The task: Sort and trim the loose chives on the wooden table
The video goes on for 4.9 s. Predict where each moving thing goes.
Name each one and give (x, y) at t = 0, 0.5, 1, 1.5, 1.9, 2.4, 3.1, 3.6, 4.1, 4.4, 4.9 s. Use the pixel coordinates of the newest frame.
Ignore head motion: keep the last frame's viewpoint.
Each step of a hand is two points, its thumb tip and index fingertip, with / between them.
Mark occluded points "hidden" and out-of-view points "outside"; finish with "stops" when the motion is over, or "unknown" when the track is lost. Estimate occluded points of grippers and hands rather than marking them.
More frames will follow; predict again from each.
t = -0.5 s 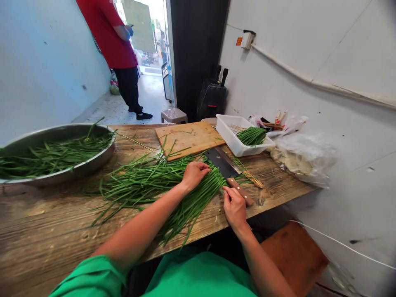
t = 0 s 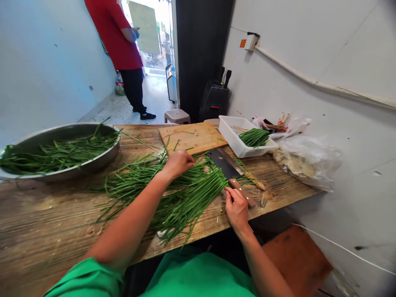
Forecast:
left hand: (193, 163)/(193, 163) (198, 168)/(198, 169) (207, 166)/(209, 170) (207, 166)/(209, 171) (207, 164)/(209, 163) (206, 166)/(208, 168) (210, 170)/(213, 170) (205, 175)/(205, 175) (207, 167)/(208, 169) stops

